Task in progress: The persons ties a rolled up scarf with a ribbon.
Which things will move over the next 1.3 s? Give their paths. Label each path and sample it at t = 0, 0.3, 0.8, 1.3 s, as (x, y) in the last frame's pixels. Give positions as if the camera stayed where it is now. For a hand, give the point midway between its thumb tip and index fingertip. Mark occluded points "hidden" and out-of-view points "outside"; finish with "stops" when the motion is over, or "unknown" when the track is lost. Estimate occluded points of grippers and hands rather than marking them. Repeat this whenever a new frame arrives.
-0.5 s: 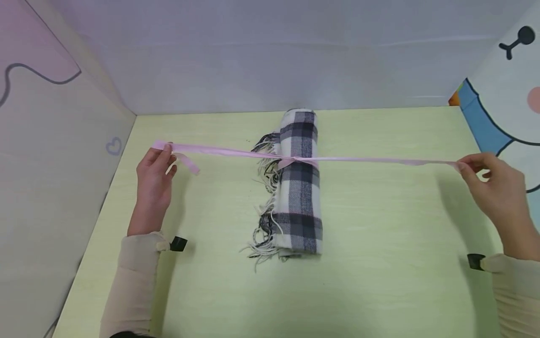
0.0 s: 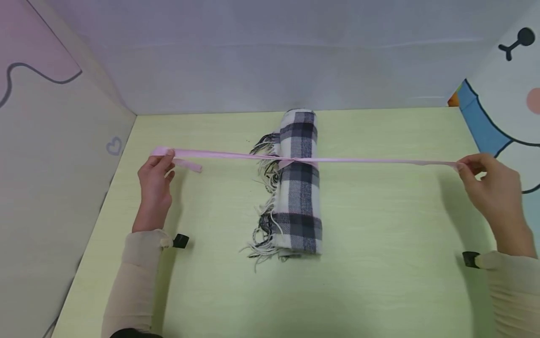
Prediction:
left hand: (172, 152) (173, 154) (176, 154) (143, 145)
right hand: (460, 164) (463, 164) (456, 162) (441, 170)

